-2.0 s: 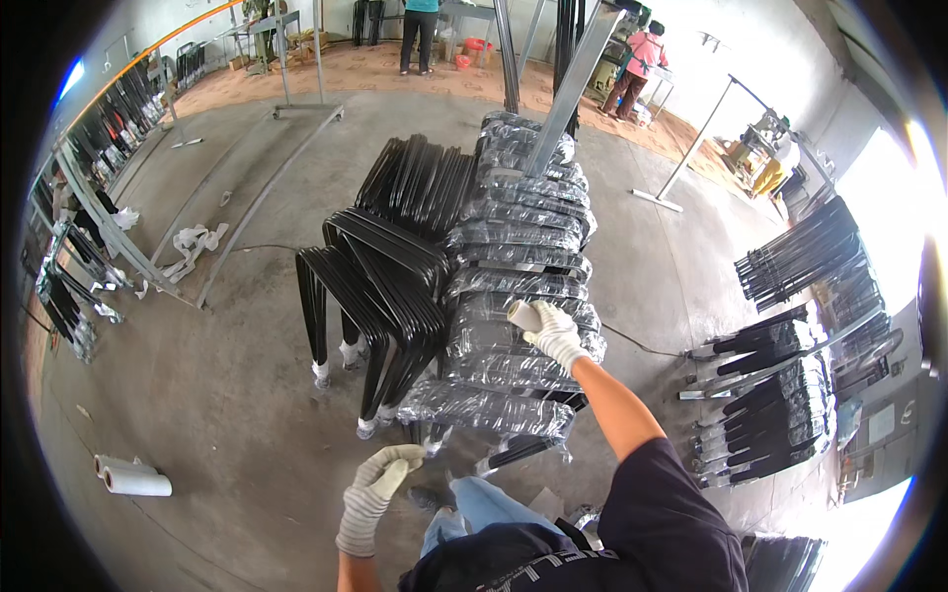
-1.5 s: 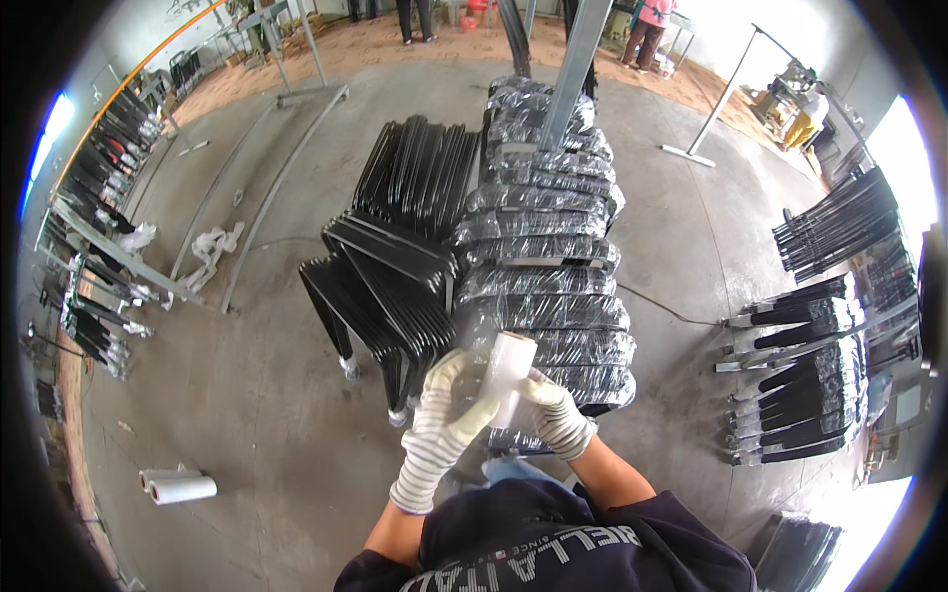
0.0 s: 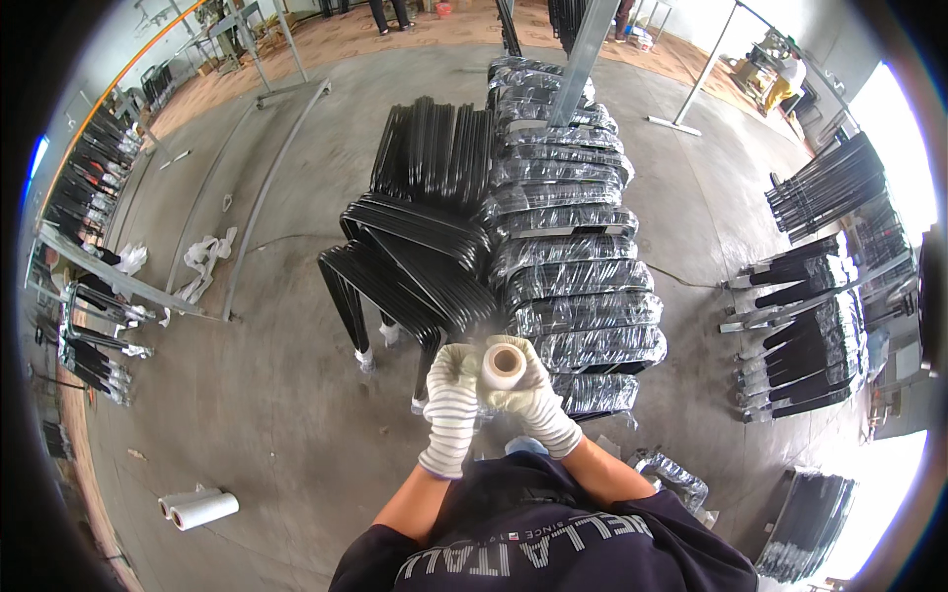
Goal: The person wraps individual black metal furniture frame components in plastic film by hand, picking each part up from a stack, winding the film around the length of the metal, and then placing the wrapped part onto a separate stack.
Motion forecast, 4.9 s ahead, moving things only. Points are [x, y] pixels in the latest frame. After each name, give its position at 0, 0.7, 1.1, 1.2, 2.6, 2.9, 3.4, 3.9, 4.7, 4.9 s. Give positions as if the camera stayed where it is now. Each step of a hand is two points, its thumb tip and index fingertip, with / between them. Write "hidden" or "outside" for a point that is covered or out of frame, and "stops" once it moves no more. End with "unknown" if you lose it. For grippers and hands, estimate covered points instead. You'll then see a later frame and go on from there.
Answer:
small roll of clear plastic film: [504, 366] [528, 358] [538, 361] [547, 353] [473, 434] [462, 415] [407, 393] [357, 331] [244, 305] [262, 298]
bundle of black U-shaped metal frames: [403, 293] [403, 293] [403, 293] [403, 293] [391, 300] [354, 338] [324, 355] [301, 384] stops
left hand: [481, 352]/[480, 357] [456, 331]/[462, 341] [450, 343]/[463, 349] [444, 346]/[459, 349] [375, 270]/[386, 260] [350, 310]/[354, 297] [372, 378]/[390, 380] [305, 365]/[311, 367] [232, 333]/[241, 328] [235, 322]/[241, 320]
right hand: [490, 397]/[496, 341] [550, 330]/[498, 327] [554, 324]/[507, 338] [566, 319]/[513, 338] [515, 425]/[479, 405] [495, 412]/[476, 397] [432, 388]/[418, 379] [357, 309]/[355, 314] [244, 278]/[238, 299] [262, 274]/[254, 296]

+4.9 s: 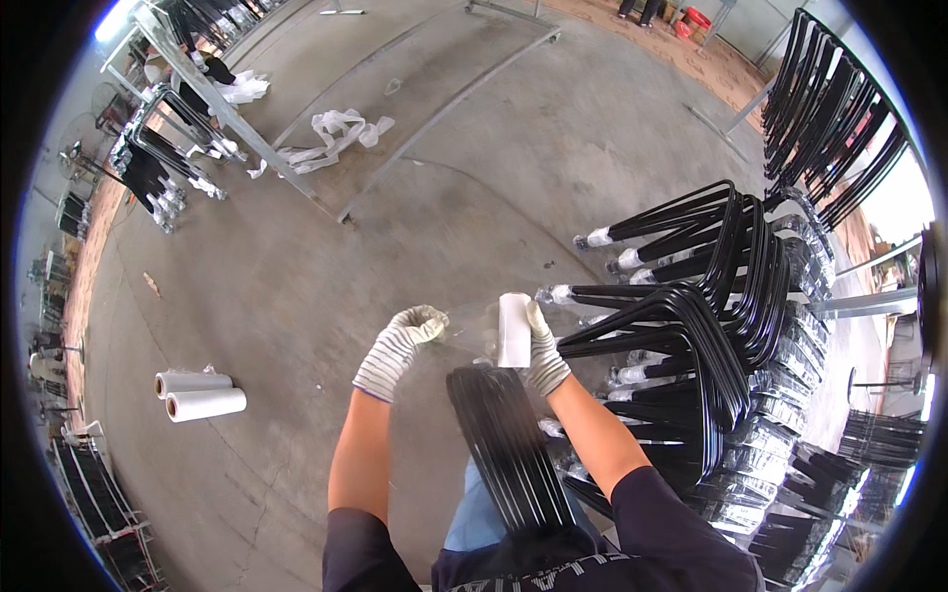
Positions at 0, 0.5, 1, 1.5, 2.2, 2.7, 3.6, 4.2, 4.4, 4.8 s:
small roll of clear plastic film: [514, 330] [532, 323] [547, 332] [537, 394] [540, 373] hidden hidden [446, 428] [431, 417] [435, 357]
bundle of black U-shaped metal frames: [507, 448] [507, 448] [507, 448] [507, 448] [507, 448] [509, 446] [492, 450] [495, 451] [492, 451] [482, 448]
left hand: [437, 323]/[440, 316] [440, 326]/[439, 321] [420, 342]/[420, 342] [453, 404]/[446, 403] [416, 392]/[416, 388] [487, 420]/[487, 411] [468, 395]/[462, 377] [460, 420]/[437, 406] [446, 412]/[420, 395] [447, 364]/[437, 339]
right hand: [539, 305]/[493, 310] [551, 299]/[512, 303] [551, 359]/[532, 324] [519, 417]/[525, 377] [535, 394]/[536, 356] [516, 413]/[506, 398] [437, 393]/[439, 403] [439, 373]/[440, 397] [438, 374]/[436, 397] [435, 372]/[437, 337]

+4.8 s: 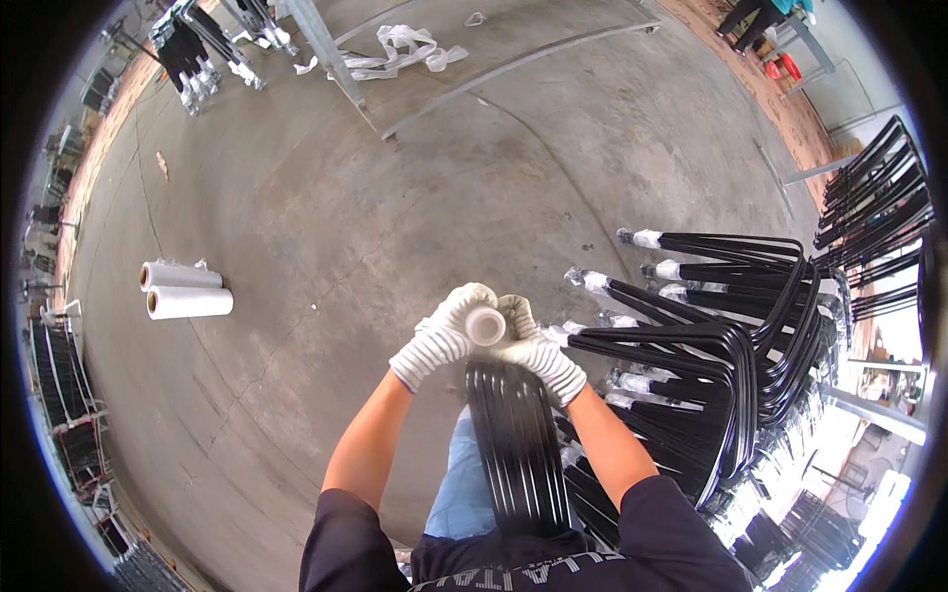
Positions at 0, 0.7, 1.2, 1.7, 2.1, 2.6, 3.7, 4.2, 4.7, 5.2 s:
small roll of clear plastic film: [484, 326] [550, 352] [539, 409] [420, 383] [420, 387] [465, 354] [550, 409] [499, 415] [434, 420] [536, 377]
bundle of black U-shaped metal frames: [515, 441] [521, 449] [496, 449] [508, 469] [506, 467] [507, 474] [520, 502] [473, 544] stops
left hand: [493, 335]/[491, 306] [505, 364]/[516, 327] [466, 395]/[476, 390] [422, 398]/[440, 385] [412, 373]/[428, 367] [476, 369]/[454, 373] [470, 390]/[458, 362] [464, 417]/[474, 413] [445, 439]/[443, 407] [539, 396]/[512, 379]
right hand: [485, 344]/[493, 303] [543, 357]/[542, 333] [524, 429]/[535, 400] [476, 380]/[461, 368] [442, 372]/[446, 363] [473, 352]/[458, 345] [549, 388]/[541, 384] [500, 401]/[489, 397] [447, 424]/[431, 393] [541, 387]/[522, 365]

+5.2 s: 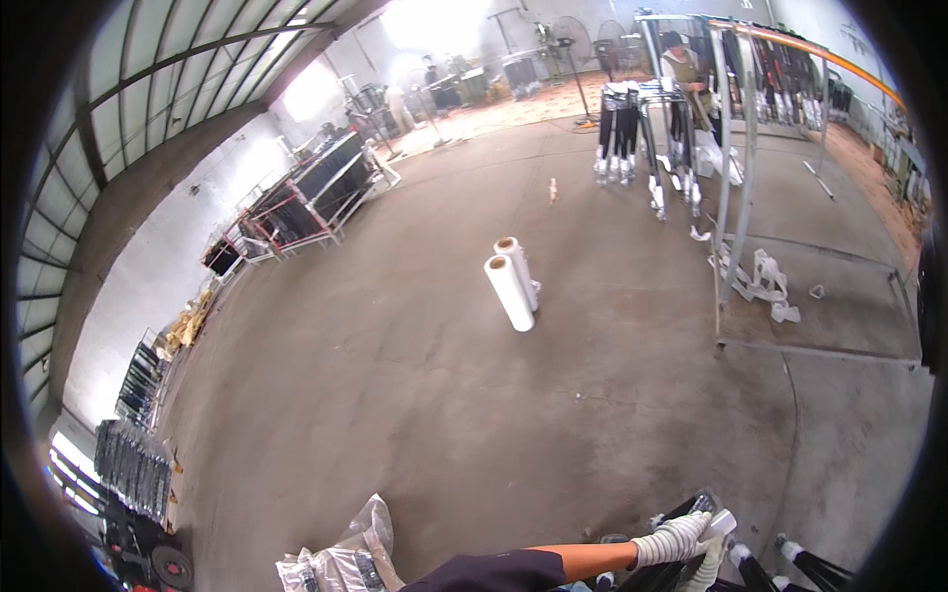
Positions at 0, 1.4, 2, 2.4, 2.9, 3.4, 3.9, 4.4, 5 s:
small roll of clear plastic film: [717, 528] hidden [613, 526] [675, 570] outside [648, 576] [608, 554] [637, 586] outside
bundle of black U-shaped metal frames: [674, 536] [674, 536] [662, 554] [671, 547] [661, 574] [672, 559] [672, 559] [672, 559] [654, 582]
left hand: [708, 540]/[702, 522] [644, 562]/[651, 567] [615, 538]/[621, 531] [666, 579]/[662, 571] [698, 551]/[714, 541] [680, 523]/[691, 511] [622, 558]/[624, 559] outside/[650, 581] [692, 586]/[681, 565]
right hand: [719, 532]/[715, 518] [678, 557]/[664, 547] [650, 573]/[649, 566] [667, 577]/[675, 561] [678, 590]/[698, 584] [650, 582]/[653, 572] [635, 584]/[625, 578] outside/[644, 578] outside

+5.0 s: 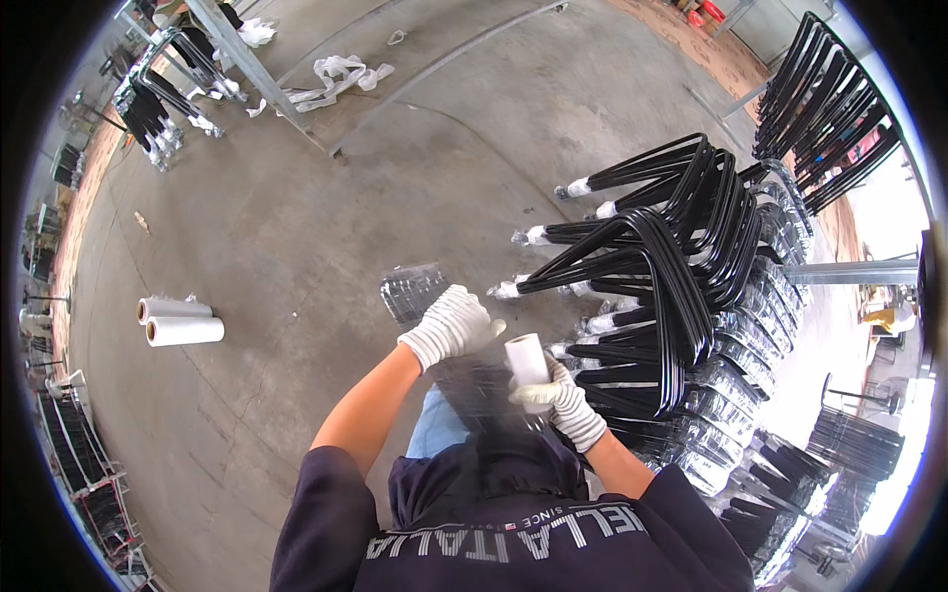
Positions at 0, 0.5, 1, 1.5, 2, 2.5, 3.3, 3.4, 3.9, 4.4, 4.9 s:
small roll of clear plastic film: [529, 371] [509, 375] [491, 378] [474, 380] [459, 423] [453, 433] [491, 416] [497, 417] [525, 419] [506, 392] [502, 394]
bundle of black U-shaped metal frames: [467, 363] [450, 352] [463, 342] [492, 329] [465, 343] [432, 353] [432, 353] [432, 353] [435, 367] [438, 368] [444, 357]
left hand: [499, 327]/[465, 327] [423, 375]/[422, 371] [473, 380]/[479, 381] [476, 365]/[492, 357] [444, 425]/[460, 394] [455, 431]/[442, 413] [471, 421]/[461, 412] [472, 422]/[466, 415] [495, 377]/[494, 370] [401, 391]/[402, 380] [477, 402]/[488, 390]
right hand: [520, 394]/[520, 356] [490, 383]/[483, 362] [517, 386]/[511, 365] [511, 422]/[541, 360] [497, 441]/[510, 380] [474, 431]/[472, 400] [496, 440]/[503, 399] [505, 441]/[503, 399] [520, 423]/[504, 400] [486, 402]/[484, 375] [485, 394]/[475, 387]

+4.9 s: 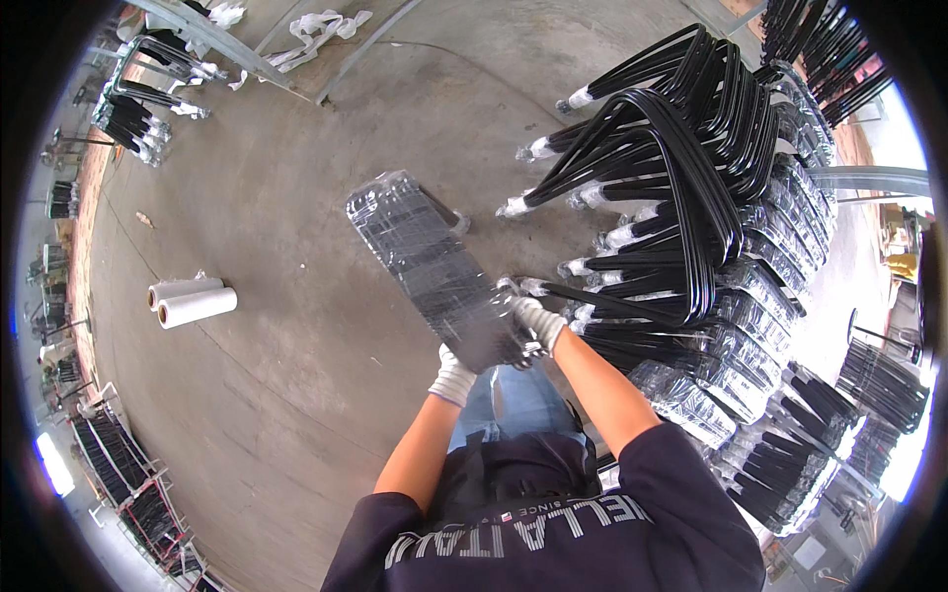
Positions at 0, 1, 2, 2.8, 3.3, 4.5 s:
small roll of clear plastic film: [508, 308] [540, 391] [552, 340] [492, 284] hidden [533, 378]
bundle of black U-shaped metal frames: [436, 271] [479, 259] [458, 291] [423, 283] [474, 258] [474, 258]
left hand: [478, 317]/[492, 305] [562, 413]/[547, 378] [532, 307]/[510, 309] [460, 324]/[456, 308] [510, 303]/[507, 277] [523, 381]/[525, 356]
right hand: [489, 310]/[479, 304] [562, 391]/[555, 348] [539, 380]/[546, 322] [493, 290]/[488, 273] [537, 298]/[554, 261] [525, 398]/[534, 366]

